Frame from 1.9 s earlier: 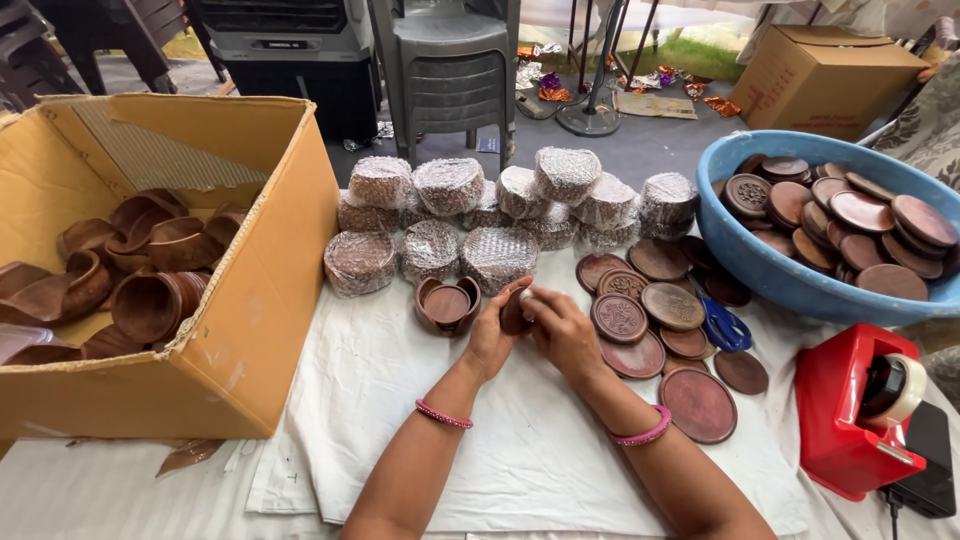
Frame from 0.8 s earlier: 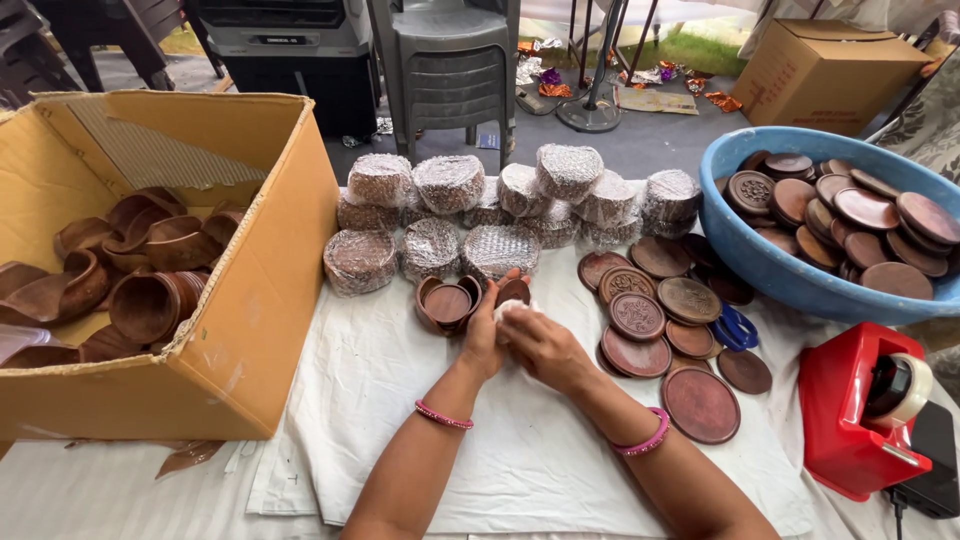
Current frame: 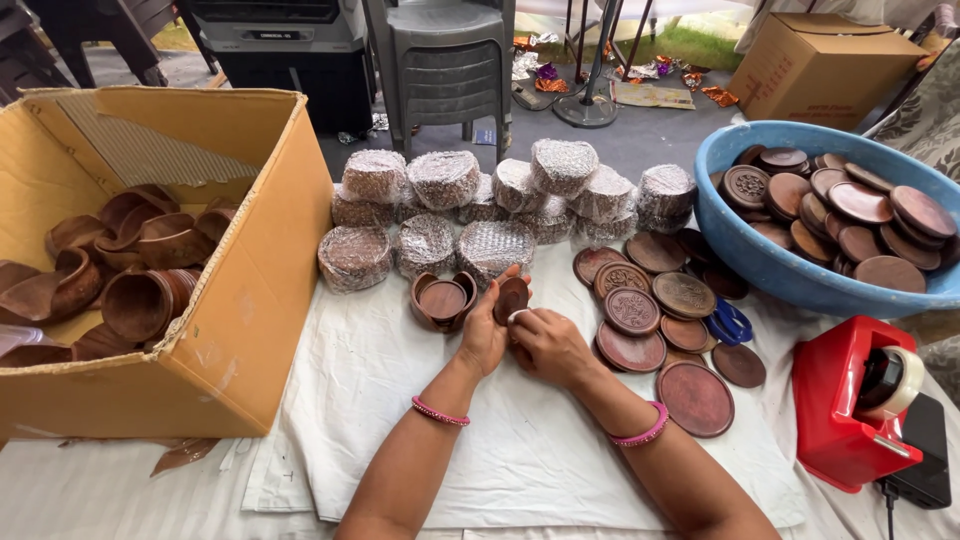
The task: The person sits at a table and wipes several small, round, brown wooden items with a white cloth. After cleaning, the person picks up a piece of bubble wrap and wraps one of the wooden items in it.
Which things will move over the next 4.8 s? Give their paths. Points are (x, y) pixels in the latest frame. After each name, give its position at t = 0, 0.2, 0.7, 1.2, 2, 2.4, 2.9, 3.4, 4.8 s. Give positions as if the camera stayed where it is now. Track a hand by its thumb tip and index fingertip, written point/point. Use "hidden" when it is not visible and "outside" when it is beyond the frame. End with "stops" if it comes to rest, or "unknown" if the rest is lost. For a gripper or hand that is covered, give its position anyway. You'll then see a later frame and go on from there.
white wiping cloth: (518, 316) (514, 308) (523, 305) (511, 317) (535, 296) (524, 301) (530, 294) (511, 313) (527, 305)
left hand: (491, 280)/(515, 267) (498, 283)/(523, 270) (499, 282)/(530, 275) (489, 283)/(515, 271) (497, 284)/(522, 271) (504, 286)/(527, 271) stops
right hand: (521, 343)/(516, 324) (515, 341)/(506, 320) (518, 338)/(508, 317) (515, 346)/(505, 323) (537, 313)/(536, 288) (523, 320)/(520, 298) (534, 312)/(525, 291) (515, 334)/(509, 316) (530, 322)/(526, 300)

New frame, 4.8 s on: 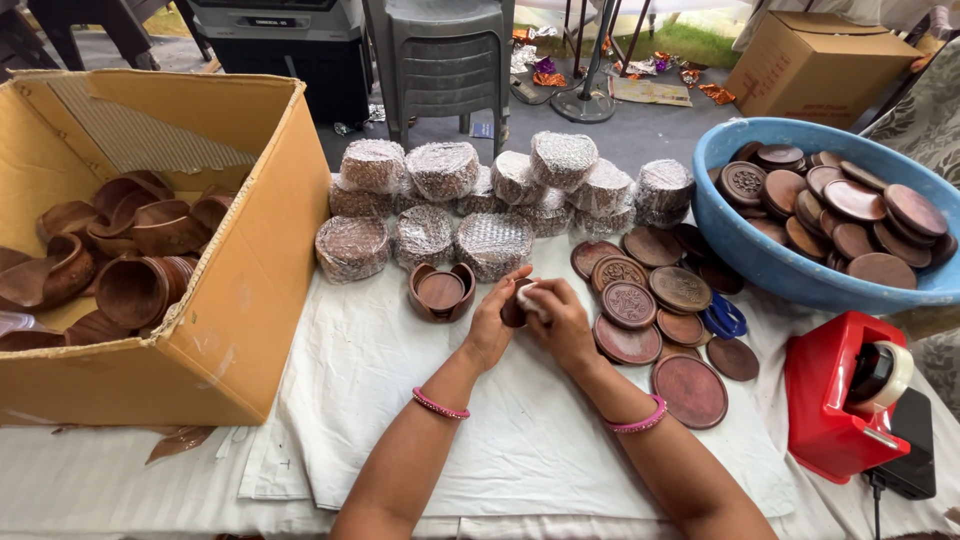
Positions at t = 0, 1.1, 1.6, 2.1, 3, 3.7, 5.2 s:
left hand: (507, 284)/(528, 268) (513, 283)/(537, 272) (500, 277)/(521, 263) (508, 277)/(541, 273) (504, 280)/(526, 268) (489, 274)/(526, 267) (511, 282)/(522, 269)
right hand: (530, 314)/(528, 292) (521, 327)/(513, 304) (524, 325)/(527, 312) (530, 310)/(529, 289) (524, 332)/(522, 318) (530, 312)/(526, 282) (525, 313)/(527, 286)

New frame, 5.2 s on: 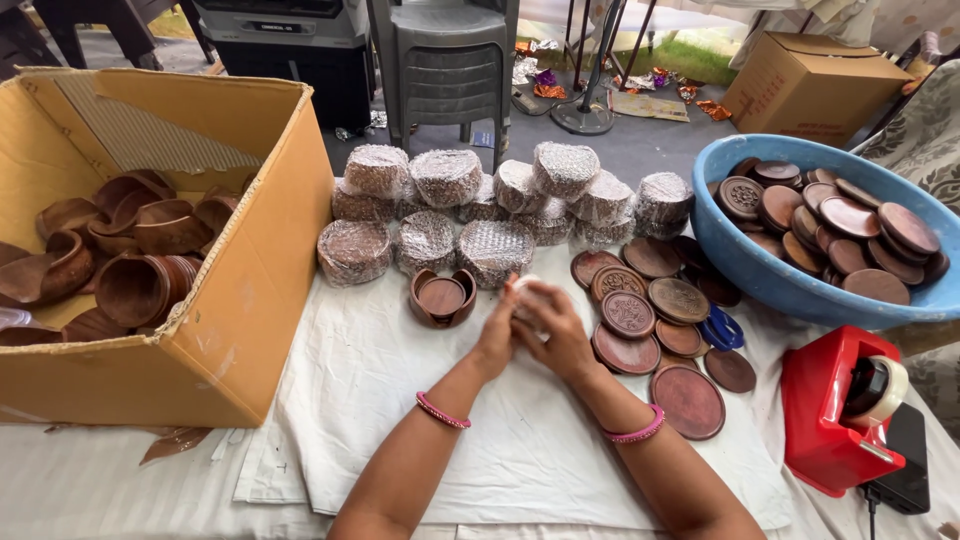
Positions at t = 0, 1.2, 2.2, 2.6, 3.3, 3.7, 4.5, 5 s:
small round wooden coaster: (521, 312) (517, 307) (519, 308) (522, 304) (524, 300) (513, 311) (447, 290) (493, 312)
white wiping cloth: (526, 288) (537, 288) (543, 291) (547, 282) (556, 298) (533, 285) (510, 317) (626, 265)
round wooden coaster holder: (442, 299) (442, 299) (442, 299) (442, 299) (442, 299) (442, 299) (451, 304) (495, 326)
left hand: (511, 287)/(522, 275) (504, 282)/(534, 275) (496, 278)/(537, 278) (511, 284)/(534, 275) (521, 292)/(520, 277) (499, 283)/(530, 273) (425, 285)/(437, 268) (460, 285)/(462, 282)
right hand: (524, 318)/(527, 291) (535, 311)/(532, 295) (535, 311)/(537, 296) (541, 303)/(542, 289) (538, 302)/(547, 283) (519, 319)/(519, 291) (517, 336)/(512, 315) (611, 288)/(640, 252)

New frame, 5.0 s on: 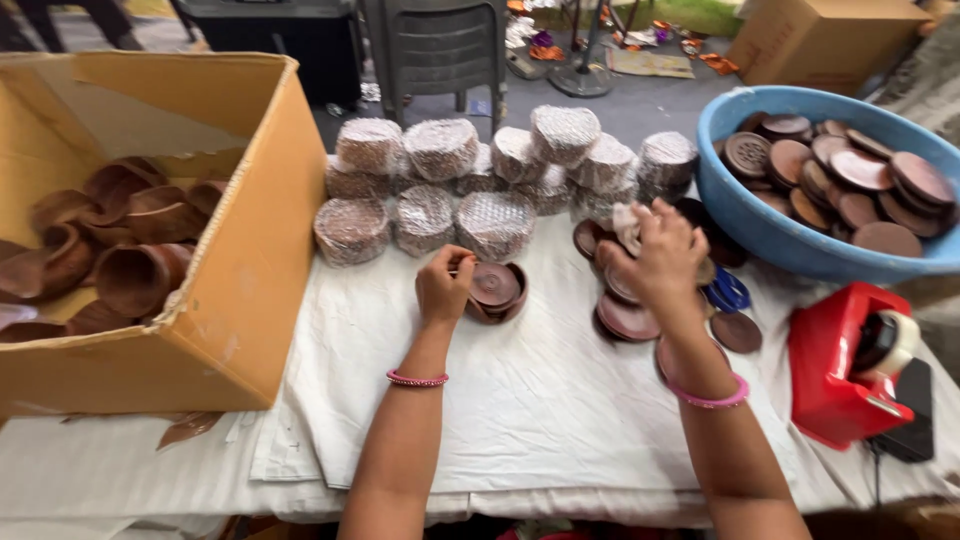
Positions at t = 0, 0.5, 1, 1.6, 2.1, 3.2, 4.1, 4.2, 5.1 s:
small round wooden coaster: (494, 282) (558, 305) (551, 296) stops
white wiping cloth: (627, 228) (652, 233) stops
round wooden coaster holder: (497, 295) (555, 315) (549, 307) stops
piece of bubble wrap: hidden hidden outside outside (809, 466) (540, 292) (527, 292) (513, 284) (514, 374)
left hand: (459, 256)/(461, 253) (561, 306)/(547, 279) (547, 293)/(533, 273) (734, 426)/(754, 395) (750, 429)/(738, 427) (473, 263)/(501, 293) (522, 308)/(531, 300) (506, 298)/(518, 291) (538, 333)/(532, 324)
right hand: (612, 253)/(641, 214) outside outside outside (890, 452)/(878, 427) (546, 307)/(545, 280) (560, 308)/(556, 292) (557, 309)/(556, 297) (557, 322)/(559, 318)

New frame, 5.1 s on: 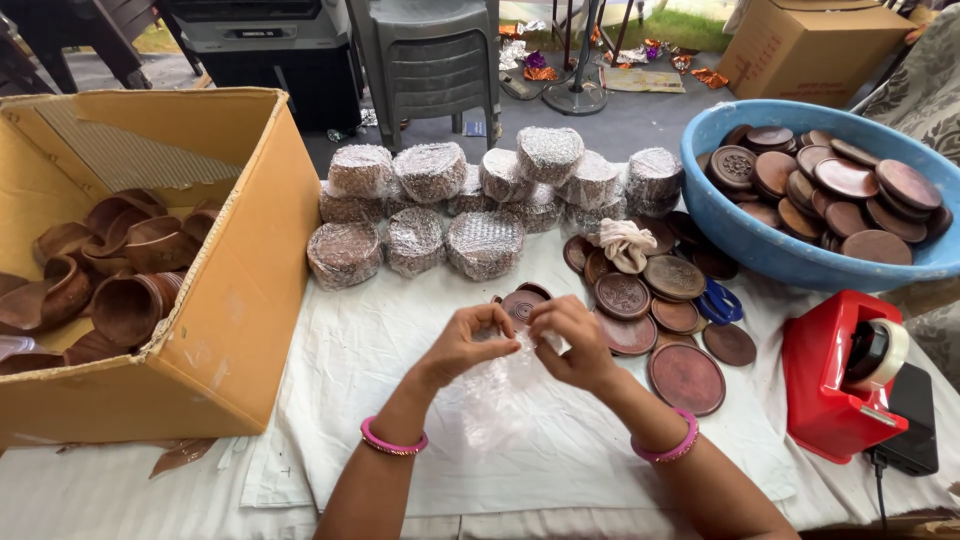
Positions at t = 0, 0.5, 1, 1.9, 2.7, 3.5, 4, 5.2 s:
piece of bubble wrap: (494, 390) (481, 405) (494, 391) (460, 346) (508, 306) (509, 346) (511, 374) (511, 333)
left hand: (517, 347)/(511, 338) (509, 351)/(501, 341) (514, 333)/(504, 339) (427, 275)/(439, 284) (446, 286)/(445, 282) (428, 293)/(450, 260) (520, 350)/(508, 308) (475, 301)/(481, 293)
right hand: (536, 335)/(537, 331) (524, 347)/(527, 333) (525, 335)/(523, 315) (511, 412)/(487, 362) (566, 286)/(564, 290) (545, 336)/(536, 322) (530, 349)/(532, 318) (544, 333)/(535, 313)

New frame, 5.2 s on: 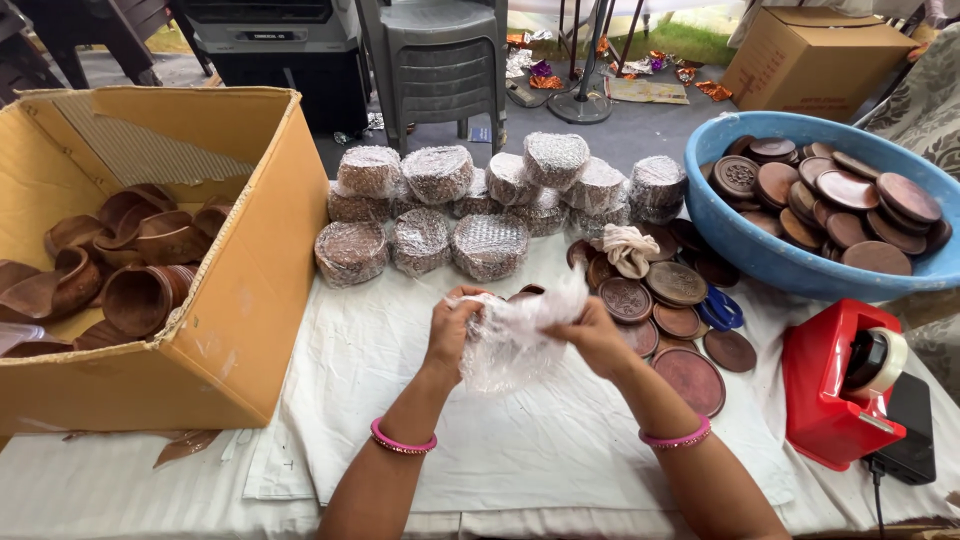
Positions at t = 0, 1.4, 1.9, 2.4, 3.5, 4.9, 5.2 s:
piece of bubble wrap: (514, 333) (520, 370) (517, 367) (532, 357) (526, 315) (517, 320) (512, 320)
left hand: (480, 301)/(486, 293) (508, 333)/(512, 338) (513, 339)/(516, 336) (509, 336)/(514, 333) (457, 286)/(441, 282) (513, 301)/(494, 289) (468, 288)/(473, 291)
right hand: (547, 334)/(539, 314) (540, 316)/(533, 333) (540, 360)/(548, 362) (552, 338)/(568, 341) (598, 278)/(607, 276) (514, 351)/(544, 277) (515, 355)/(539, 281)

